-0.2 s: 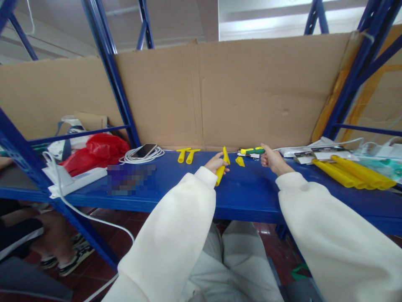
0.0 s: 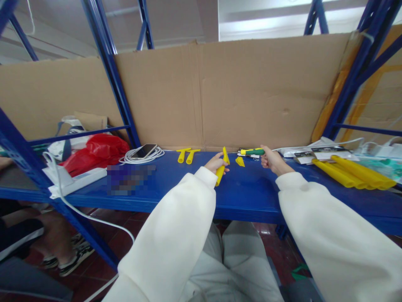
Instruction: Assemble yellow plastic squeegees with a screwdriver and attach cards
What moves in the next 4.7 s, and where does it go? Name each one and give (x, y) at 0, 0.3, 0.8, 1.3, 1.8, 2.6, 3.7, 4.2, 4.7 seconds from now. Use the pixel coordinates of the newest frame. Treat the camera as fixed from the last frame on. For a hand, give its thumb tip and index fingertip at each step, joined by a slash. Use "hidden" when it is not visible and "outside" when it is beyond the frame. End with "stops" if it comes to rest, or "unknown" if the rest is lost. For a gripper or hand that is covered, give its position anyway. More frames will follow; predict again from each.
green and yellow screwdriver: (247, 152) (246, 154) (245, 151) (245, 150) (245, 150) (247, 162) (249, 167) stops
right hand: (260, 145)/(263, 152) (260, 148)/(260, 154) (257, 144)/(255, 149) (256, 144)/(255, 150) (256, 143)/(255, 149) (256, 155)/(253, 159) (266, 159)/(265, 160) (265, 161)/(266, 157) (268, 158)/(270, 155)

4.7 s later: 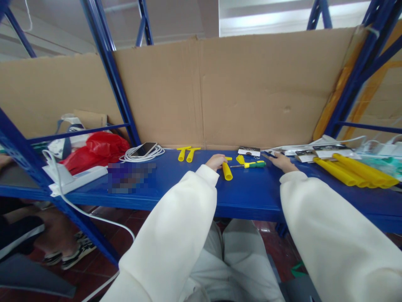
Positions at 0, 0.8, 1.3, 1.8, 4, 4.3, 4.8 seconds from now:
yellow plastic squeegee: (226, 169) (226, 169) (226, 169) (223, 167) hidden (241, 164) (250, 166)
black and white packaging card: (281, 153) (277, 151) (273, 150) (273, 143) (235, 152) stops
left hand: (227, 163)/(227, 156) (224, 165)/(225, 161) (230, 165)/(224, 167) (227, 165)/(223, 166) unknown
right hand: (269, 156)/(271, 154) (281, 153)/(283, 149) (277, 156)/(282, 147) (279, 149)/(278, 149) (246, 154)/(248, 154) stops

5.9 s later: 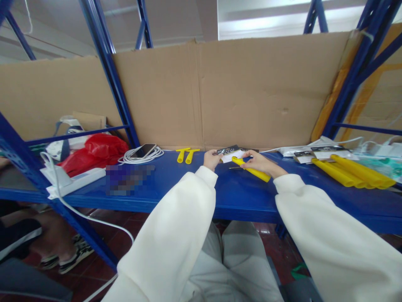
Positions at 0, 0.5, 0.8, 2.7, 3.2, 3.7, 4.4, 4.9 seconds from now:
yellow plastic squeegee: (247, 167) (247, 168) (249, 168) hidden hidden (315, 171) stops
black and white packaging card: (231, 154) (230, 152) (231, 152) hidden hidden (298, 155) stops
yellow plastic squeegee: (190, 156) (190, 156) (190, 156) (190, 156) (190, 156) (190, 154) (198, 157) (214, 163)
left hand: (224, 155)/(221, 152) (222, 155)/(220, 151) (223, 154)/(220, 151) (224, 160)/(223, 155) (225, 163)/(225, 160) (206, 160)/(201, 152) (205, 162)/(203, 159) (214, 160)/(210, 162)
right hand: (240, 167)/(241, 157) (240, 169)/(236, 159) (241, 168)/(230, 159) unknown

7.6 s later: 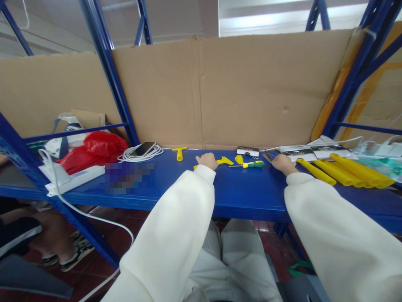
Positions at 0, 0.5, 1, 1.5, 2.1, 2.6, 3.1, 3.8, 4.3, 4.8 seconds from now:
yellow plastic squeegee: (215, 163) (215, 163) (218, 159) (220, 158) (221, 157) (222, 158) (222, 158) (227, 162) (226, 160) (223, 159)
thin metal blade: (269, 155) (270, 155) (258, 144) (232, 147) (235, 150) (236, 150) (236, 152) (244, 157) (242, 156) (237, 155)
left hand: (214, 161)/(213, 160) (217, 165)/(220, 159) (220, 161)/(223, 154) (222, 159)/(224, 154) (222, 159)/(225, 155) (225, 160)/(228, 156) (224, 161)/(228, 156) (230, 165)/(233, 161) (228, 163)/(231, 159) (225, 161)/(227, 157)
right hand: (267, 159)/(272, 162) (267, 157)/(272, 158) (265, 150)/(266, 152) (241, 152)/(242, 154) (241, 158)/(242, 161) (238, 158)/(241, 161) (237, 160)/(241, 162) (238, 157)/(241, 159) (245, 152)/(243, 157) (247, 162)/(243, 165)

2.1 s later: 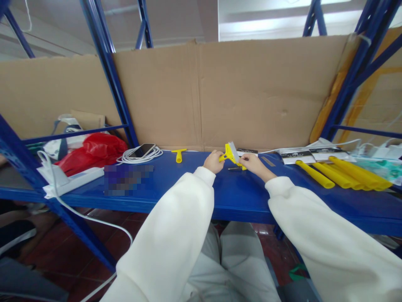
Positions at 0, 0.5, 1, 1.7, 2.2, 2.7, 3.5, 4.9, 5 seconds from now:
green and yellow screwdriver: (244, 169) (244, 169) (244, 169) (244, 169) (244, 169) (247, 168) (280, 171) stops
thin metal blade: (234, 152) (235, 153) (236, 154) (243, 159) (241, 158) (236, 157) (234, 156) (237, 158) (237, 159)
small yellow clamp plate: (239, 162) (239, 162) (239, 162) (239, 162) (239, 162) (239, 162) (239, 162) (252, 155) (255, 154)
left hand: (222, 161)/(224, 157) (224, 162)/(227, 158) (224, 163)/(227, 158) (229, 167)/(233, 163) (228, 165)/(231, 161) (224, 163)/(227, 159) (223, 162)/(225, 158) (225, 164)/(228, 160) (226, 165)/(228, 161)
right hand: (240, 160)/(241, 163) (237, 160)/(240, 164) (237, 162)/(240, 164) (237, 159)/(240, 161) (244, 154)/(242, 159) (247, 164)/(243, 167) (254, 162)/(251, 163) (253, 149)/(252, 152) (254, 147)/(252, 151)

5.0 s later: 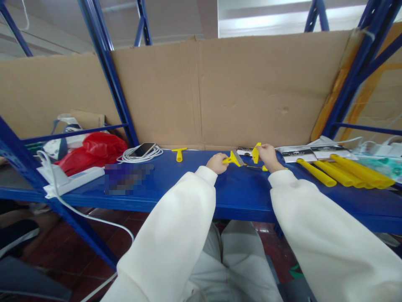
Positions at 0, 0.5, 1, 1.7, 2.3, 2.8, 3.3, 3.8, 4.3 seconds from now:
small yellow clamp plate: (256, 153) (248, 149) (236, 156) (237, 157) (238, 156) (240, 158) (239, 159) (236, 158) (235, 158)
left hand: (226, 164)/(229, 159) (227, 165)/(230, 161) (227, 165)/(230, 161) (229, 165)/(232, 161) (229, 164)/(233, 158) (230, 165)/(237, 154) (230, 164)/(238, 157) (229, 162)/(236, 154) (228, 163)/(234, 155)
right hand: (254, 146)/(252, 149) (245, 148)/(246, 149) (236, 156)/(238, 158) (235, 156)/(240, 158) (235, 156)/(242, 151) (231, 157)/(234, 157) (231, 161)/(234, 161) (232, 159)/(236, 160) (235, 158)/(235, 158)

